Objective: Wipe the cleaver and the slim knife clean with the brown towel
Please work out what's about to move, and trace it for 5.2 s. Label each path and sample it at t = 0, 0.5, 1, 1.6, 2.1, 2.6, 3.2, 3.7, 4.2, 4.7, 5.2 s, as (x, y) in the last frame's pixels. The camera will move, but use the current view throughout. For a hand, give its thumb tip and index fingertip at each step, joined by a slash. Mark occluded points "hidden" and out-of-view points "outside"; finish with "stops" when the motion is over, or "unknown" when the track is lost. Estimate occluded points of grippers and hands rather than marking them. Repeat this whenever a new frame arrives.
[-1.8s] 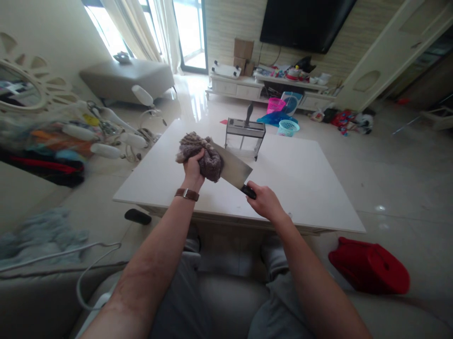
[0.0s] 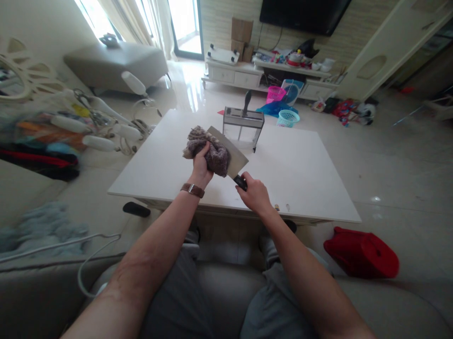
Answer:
steel cleaver with black handle: (234, 164) (240, 154) (238, 160) (239, 158) (243, 150) (230, 161) (234, 160) (244, 149) (259, 149) (255, 145) (243, 147)
brown towel: (210, 152) (228, 159) (215, 153) (218, 154) (232, 161) (202, 148) (210, 151) (232, 161) (220, 151) (229, 157) (227, 157)
left hand: (210, 140)/(211, 141) (232, 153)/(229, 152) (220, 145)/(219, 146) (221, 147)/(219, 147) (238, 156)/(234, 154) (206, 140)/(204, 139) (214, 143)/(210, 143) (238, 156)/(235, 154) (216, 145)/(217, 144) (224, 150)/(231, 148) (233, 152)/(229, 149)
right hand: (238, 186)/(240, 181) (242, 185)/(241, 176) (242, 189)/(240, 181) (244, 188)/(240, 180) (243, 186)/(242, 175) (241, 189)/(237, 182) (239, 190)/(235, 183) (243, 186)/(241, 177) (255, 170)/(256, 170) (263, 167)/(251, 169) (250, 169)/(248, 178)

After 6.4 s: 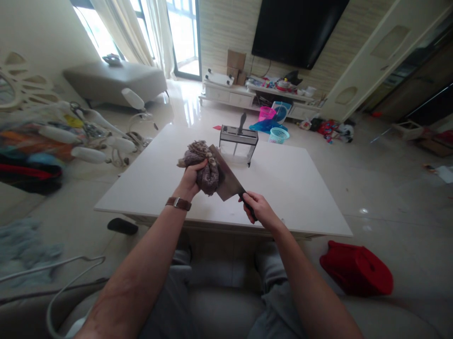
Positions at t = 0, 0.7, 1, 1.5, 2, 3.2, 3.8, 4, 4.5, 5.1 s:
steel cleaver with black handle: (229, 183) (231, 180) (224, 181) (235, 173) (234, 172) (246, 165) (246, 163) (247, 163) (244, 167) (217, 186)
brown towel: (202, 166) (207, 166) (194, 162) (216, 171) (214, 169) (229, 178) (232, 181) (228, 178) (192, 156) (188, 156)
left hand: (208, 160)/(209, 157) (211, 161)/(213, 158) (198, 155)/(199, 154) (223, 164)/(222, 163) (219, 163)/(221, 163) (238, 177)/(237, 174) (239, 178)/(240, 176) (234, 174)/(232, 171) (166, 149)/(186, 143) (155, 151)/(184, 141)
right hand: (242, 193)/(240, 203) (241, 191)/(239, 200) (238, 192)/(237, 201) (241, 188)/(240, 197) (243, 186)/(240, 195) (250, 183)/(248, 195) (250, 183)/(248, 194) (254, 181)/(250, 190) (246, 187)/(249, 189) (214, 197)/(217, 195)

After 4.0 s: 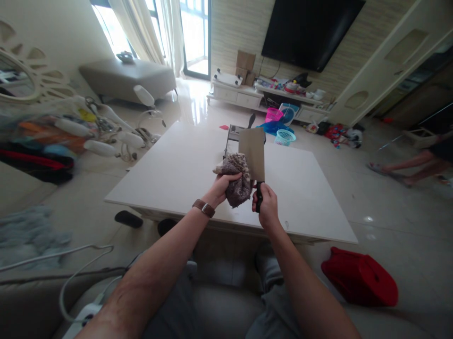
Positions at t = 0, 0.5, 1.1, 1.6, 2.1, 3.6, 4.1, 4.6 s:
steel cleaver with black handle: (255, 163) (251, 167) (222, 185) hidden hidden (206, 182) stops
brown towel: (235, 177) (203, 154) (199, 153) (197, 154) (215, 163) (276, 181) (279, 179) (274, 179)
slim knife with black handle: (250, 125) (250, 125) (250, 125) (250, 125) (250, 125) (250, 125) (248, 128) (256, 95)
left hand: (242, 174)/(240, 170) (179, 146)/(198, 140) (168, 147)/(196, 139) (168, 144)/(194, 139) (185, 146)/(211, 145) (245, 128)/(239, 116) (251, 120)/(251, 116) (250, 56)/(245, 48)
right hand: (262, 182)/(257, 190) (253, 187)/(255, 190) (219, 196)/(223, 194) (203, 197)/(205, 196) (227, 175)/(220, 176) (282, 181)/(278, 176) (286, 180)/(283, 176) (283, 179)/(279, 175)

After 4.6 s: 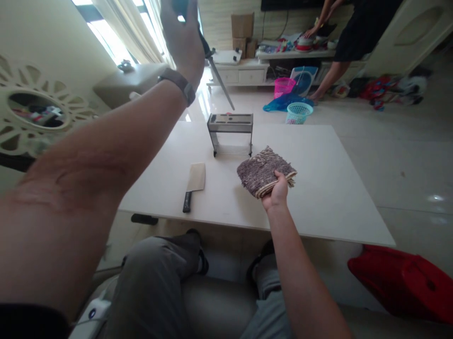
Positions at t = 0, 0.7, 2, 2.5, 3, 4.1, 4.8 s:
brown towel: (265, 172) (248, 176) (248, 185) (276, 175) (249, 180) hidden (273, 175)
slim knife with black handle: (214, 69) (239, 175) (251, 180) (248, 190) (251, 178) (240, 191) (246, 190)
left hand: (187, 11)/(176, 1) (226, 194)/(223, 182) (233, 198)/(235, 200) (235, 199)/(234, 198) (233, 194)/(235, 198) (231, 194)/(233, 192) (230, 196)/(229, 198)
right hand: (274, 172)/(271, 167) (252, 173)/(249, 167) (246, 178)/(244, 173) (278, 167)/(273, 163) (244, 180)/(248, 176) unknown

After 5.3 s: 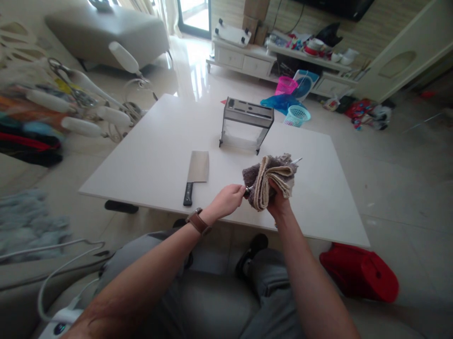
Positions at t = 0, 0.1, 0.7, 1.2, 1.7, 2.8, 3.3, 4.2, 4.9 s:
slim knife with black handle: (264, 182) (260, 179) (259, 182) (259, 182) (259, 182) (252, 187) (251, 186) (261, 183) (261, 184)
left hand: (246, 186)/(242, 203) (247, 186)/(241, 204) (247, 190)/(248, 196) (248, 190)/(245, 198) (247, 192)/(244, 198) (243, 192)/(241, 194) (243, 190)/(239, 194) (248, 190)/(244, 197) (250, 192)/(244, 196)

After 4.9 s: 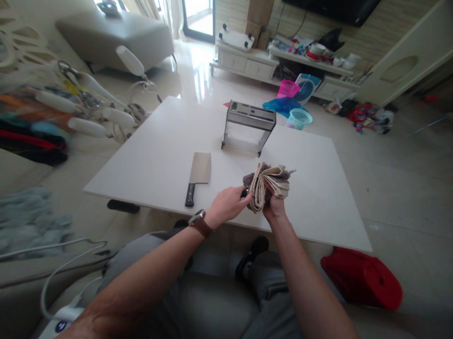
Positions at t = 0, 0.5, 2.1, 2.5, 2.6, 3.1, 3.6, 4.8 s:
brown towel: (266, 185) (295, 179) (262, 183) (303, 180) (305, 180) (268, 179) (287, 179) (291, 179)
left hand: (252, 194)/(246, 198) (248, 198)/(245, 193) (245, 192)/(244, 194) (252, 198)/(248, 194) (250, 196)/(246, 195) (246, 189)/(244, 193) (252, 194)/(247, 193) (243, 189)/(238, 193)
right hand: (264, 181)/(266, 177) (295, 175)/(294, 170) (258, 182)/(263, 175) (304, 173)/(303, 165) (303, 174)/(302, 167) (266, 178)/(270, 173) (285, 176)/(288, 171) (289, 175)/(293, 170)

